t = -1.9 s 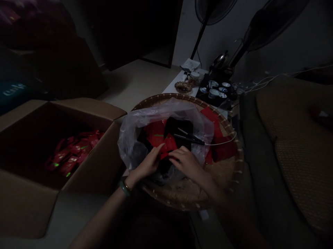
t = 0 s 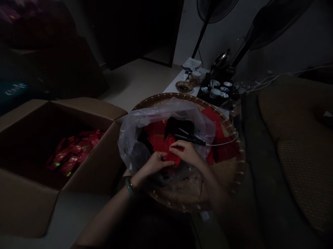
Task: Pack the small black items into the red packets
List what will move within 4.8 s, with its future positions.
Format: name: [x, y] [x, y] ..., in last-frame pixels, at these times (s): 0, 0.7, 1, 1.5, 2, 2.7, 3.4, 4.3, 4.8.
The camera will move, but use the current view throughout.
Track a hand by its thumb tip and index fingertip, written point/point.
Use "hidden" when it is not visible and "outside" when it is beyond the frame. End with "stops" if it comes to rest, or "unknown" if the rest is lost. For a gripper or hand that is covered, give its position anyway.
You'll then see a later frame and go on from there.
red packet: [173, 158] [171, 151] [170, 146] [178, 148] [176, 151] [176, 152] [174, 150] [163, 149] hidden
left hand: [177, 164]/[168, 166] [175, 158]/[174, 153] [174, 153]/[173, 147] [185, 153]/[182, 147] [174, 146]/[175, 146] [175, 146]/[175, 147] [172, 148]/[172, 149] [162, 146]/[162, 148] [148, 143]/[146, 137]
right hand: [170, 148]/[170, 149] [184, 141]/[185, 130] [186, 139]/[187, 128] [185, 143]/[183, 137] [183, 144]/[181, 138] [183, 144]/[181, 138] [187, 137]/[189, 128] [182, 141]/[178, 142] [176, 151]/[174, 147]

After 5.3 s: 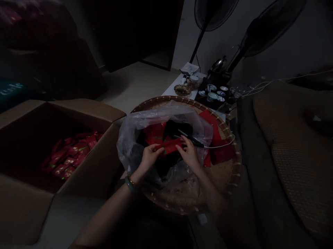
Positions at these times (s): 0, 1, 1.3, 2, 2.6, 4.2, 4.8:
red packet: [170, 146] [169, 147] [170, 149] [170, 151] [169, 153] [158, 151] [158, 152]
left hand: [165, 149]/[163, 148] [165, 151]/[162, 148] [166, 151]/[163, 148] [165, 153]/[165, 150] [163, 155]/[163, 150] [156, 157]/[164, 156] [154, 155]/[164, 153]
right hand: [177, 145]/[180, 135] [179, 146]/[177, 137] [178, 144]/[178, 143] [174, 149]/[173, 150] [174, 155]/[170, 152] [173, 163]/[169, 148] [172, 161]/[168, 155]

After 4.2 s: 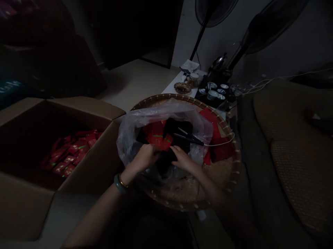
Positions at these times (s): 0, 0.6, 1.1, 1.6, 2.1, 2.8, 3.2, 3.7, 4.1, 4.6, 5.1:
red packet: [158, 149] [158, 150] [159, 148] [161, 148] [159, 149] [158, 147] [158, 146] [158, 148] [159, 145] [165, 151] [168, 153]
handful of black tea leaves: hidden [171, 154] [176, 149] [170, 148] [165, 150] hidden hidden hidden hidden hidden hidden
left hand: [156, 155]/[164, 153] [154, 153]/[165, 151] [155, 153]/[165, 150] [160, 154]/[162, 153] [157, 153]/[165, 149] [155, 152]/[161, 143] [156, 152]/[161, 141] [158, 154]/[163, 142] [161, 149]/[162, 138] [168, 156]/[168, 155] [169, 150]/[167, 147]
right hand: [173, 161]/[169, 146] [172, 159]/[168, 153] [178, 153]/[176, 146] [173, 154]/[167, 144] [168, 157]/[161, 149] [163, 157]/[160, 149] [167, 156]/[163, 151] [164, 160]/[163, 155] [169, 155]/[166, 155] [179, 147]/[179, 147] [171, 152]/[172, 154]

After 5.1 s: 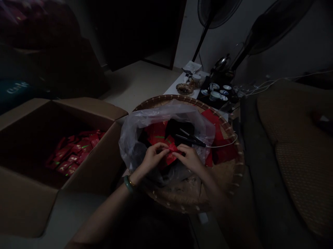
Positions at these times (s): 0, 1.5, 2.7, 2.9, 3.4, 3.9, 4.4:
red packet: [170, 154] [171, 157] [180, 151] [180, 150] [178, 152] stops
left hand: [170, 151]/[169, 148] [175, 154]/[174, 151] [186, 152]/[184, 149] [181, 148]/[180, 147] [176, 144]/[176, 146] stops
right hand: [173, 153]/[174, 154] [174, 149]/[175, 150] [185, 143]/[184, 138] [185, 142]/[184, 137] [183, 144]/[182, 139] [186, 145]/[185, 139] [186, 142]/[185, 136]

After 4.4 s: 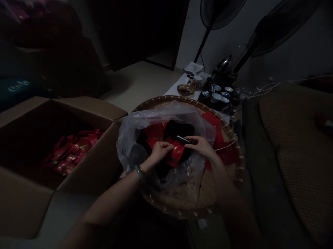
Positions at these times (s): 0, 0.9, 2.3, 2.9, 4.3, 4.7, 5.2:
red packet: [175, 154] [173, 158] [69, 154] stops
red packet: hidden hidden [167, 161] [169, 164] [174, 158] [171, 159] [163, 160]
left hand: [174, 147]/[174, 149] [173, 152]/[173, 152] [168, 155]/[167, 154] [170, 155]/[168, 156] [167, 158]/[168, 160] [166, 157]/[167, 153] [164, 163]/[167, 151]
right hand: [185, 145]/[184, 138] [174, 156]/[175, 156] [175, 152]/[172, 143] [177, 157]/[175, 147] [176, 158]/[176, 157] [170, 162]/[166, 163] [167, 168]/[159, 159]

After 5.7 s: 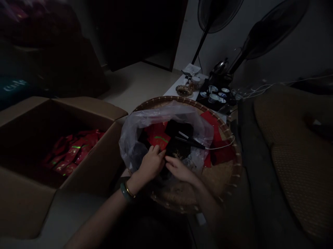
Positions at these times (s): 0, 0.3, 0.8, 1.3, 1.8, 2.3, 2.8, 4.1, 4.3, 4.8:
red packet: [164, 157] [166, 157] [161, 158] [158, 155] [159, 154] [160, 153] [164, 154] [161, 152] stops
handful of black tea leaves: hidden hidden hidden hidden [168, 158] [175, 154] [174, 155] hidden hidden hidden
left hand: [162, 158]/[166, 152] [161, 158]/[163, 158] [157, 158]/[162, 160] [155, 158]/[161, 160] [154, 158]/[160, 158] [158, 158]/[164, 157] [163, 158]/[167, 159] [161, 156]/[166, 148] [161, 156]/[165, 150] [161, 158]/[165, 151]
right hand: [166, 164]/[161, 165] [168, 165]/[162, 164] [170, 171]/[161, 167] [170, 166]/[166, 152] [170, 163]/[164, 155] [175, 158]/[172, 153] [175, 159]/[174, 152] [167, 165]/[163, 154] [171, 165]/[165, 155] [168, 165]/[165, 158]

